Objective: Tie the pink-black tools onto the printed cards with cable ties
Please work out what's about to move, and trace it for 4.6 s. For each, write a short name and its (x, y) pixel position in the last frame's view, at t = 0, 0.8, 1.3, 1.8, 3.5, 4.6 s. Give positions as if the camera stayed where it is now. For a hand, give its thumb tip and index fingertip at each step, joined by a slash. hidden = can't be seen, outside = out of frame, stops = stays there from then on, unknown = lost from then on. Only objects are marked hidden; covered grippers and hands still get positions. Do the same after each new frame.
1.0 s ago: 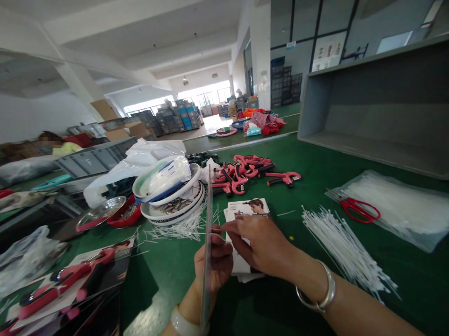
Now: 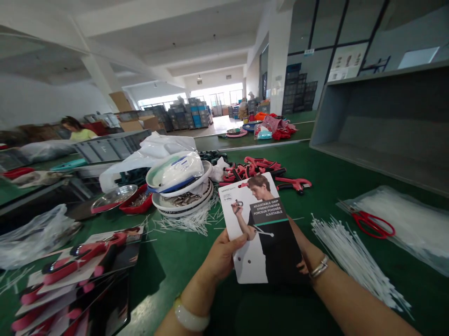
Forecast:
printed black-and-white card: (261, 231) (264, 242) (257, 235) (253, 238) (264, 220) (258, 220)
white cable tie: (262, 231) (268, 250) (252, 220) (249, 223) (266, 205) (262, 199)
white cable tie: hidden hidden hidden (320, 230) (285, 233) (255, 238)
left hand: (248, 238)/(248, 231) (250, 244)/(251, 237) (245, 233)/(243, 224) (240, 237)/(235, 219) (251, 235)/(252, 227) (254, 242)/(261, 235)

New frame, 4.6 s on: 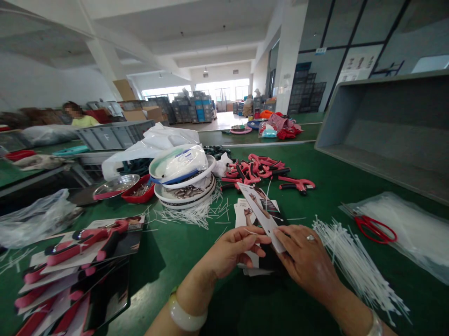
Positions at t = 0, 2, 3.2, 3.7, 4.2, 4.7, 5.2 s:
printed black-and-white card: (262, 217) (257, 222) (263, 225) (259, 231) stops
pink-black grip strengthener: (297, 184) (297, 184) (285, 169) (260, 220) (257, 228) (262, 227) (263, 229)
white cable tie: (267, 196) hidden hidden (259, 201) (261, 207) (263, 213) (264, 214)
white cable tie: (258, 234) (233, 231) (231, 225) (231, 226) (228, 252) hidden hidden
right hand: (280, 247)/(274, 231) (259, 252)/(254, 239) (283, 163)/(289, 163) (271, 228)/(263, 220) (265, 230)/(261, 229) (263, 222)/(262, 227) (265, 218)/(264, 222)

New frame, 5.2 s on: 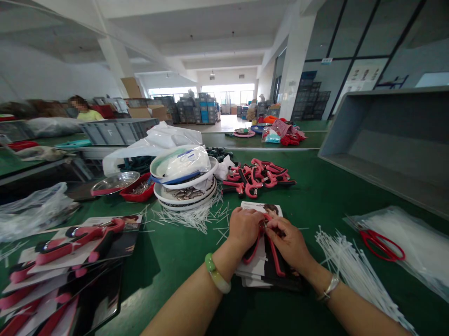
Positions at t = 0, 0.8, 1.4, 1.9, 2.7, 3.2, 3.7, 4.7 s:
left hand: (261, 221)/(263, 222) (263, 226)/(267, 222) (263, 223)/(265, 222) (258, 228)/(258, 221) (240, 237)/(240, 239) (244, 238)/(250, 236) (245, 239)/(251, 237) (249, 243)/(250, 235)
right hand: (267, 227)/(266, 231) (262, 224)/(261, 228) (261, 222)/(260, 224) (264, 234)/(259, 236) (263, 258)/(262, 259) (255, 239)/(253, 241) (254, 241)/(253, 245) (252, 243)/(257, 251)

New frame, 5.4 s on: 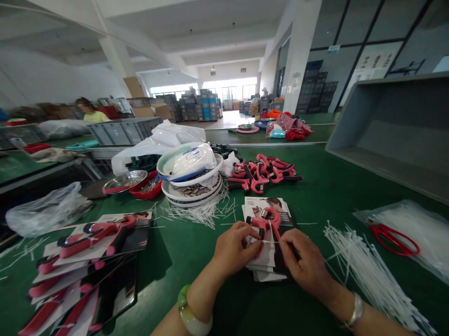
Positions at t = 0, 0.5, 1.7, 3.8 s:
red-handled scissors: (389, 238) (389, 238) (384, 221) (313, 244)
white cable tie: (268, 242) (267, 239) (278, 251) hidden
right hand: (282, 241)/(279, 244) (277, 249)/(275, 256) (363, 221)/(364, 224) (304, 248)/(301, 242)

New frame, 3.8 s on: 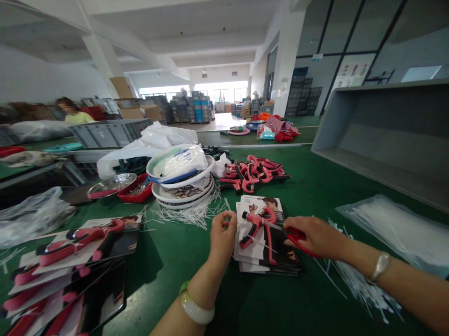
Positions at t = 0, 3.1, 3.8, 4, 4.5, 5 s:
printed black-and-white card: (262, 231) hidden (81, 246) stops
printed black-and-white card: hidden (264, 232) (264, 232) (264, 231) (260, 224) (259, 222)
pink-black grip strengthener: (260, 229) hidden (77, 242) stops
red-handled scissors: (296, 237) (349, 237) (366, 219) stops
white cable tie: hidden hidden hidden hidden (327, 229) (335, 216)
right hand: (289, 242)/(287, 236) (327, 232)/(324, 228) (319, 228)/(331, 234) (324, 233)/(329, 239) (331, 229)/(339, 238) unknown

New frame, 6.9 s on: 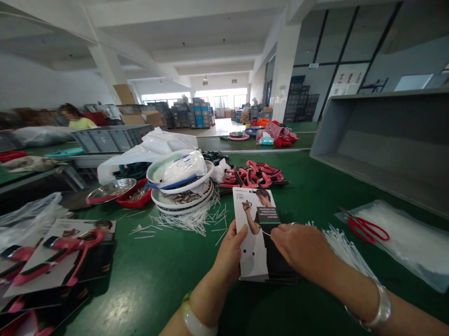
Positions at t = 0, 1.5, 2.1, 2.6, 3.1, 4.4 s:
printed black-and-white card: (260, 231) (254, 226) (232, 219) (231, 220) (229, 214) (219, 227)
white cable tie: (269, 235) (238, 226) (227, 219) (246, 209) (250, 222) (233, 229)
left hand: (250, 225)/(246, 215) (244, 226)/(249, 219) (232, 224)/(235, 216) (231, 224)/(232, 215) (226, 220)/(228, 216) (225, 226)/(225, 218)
right hand: (278, 237)/(281, 245) (259, 206)/(256, 207) (248, 213)/(243, 216) (252, 205)/(251, 201) (256, 211)/(254, 221) (237, 219)/(239, 226)

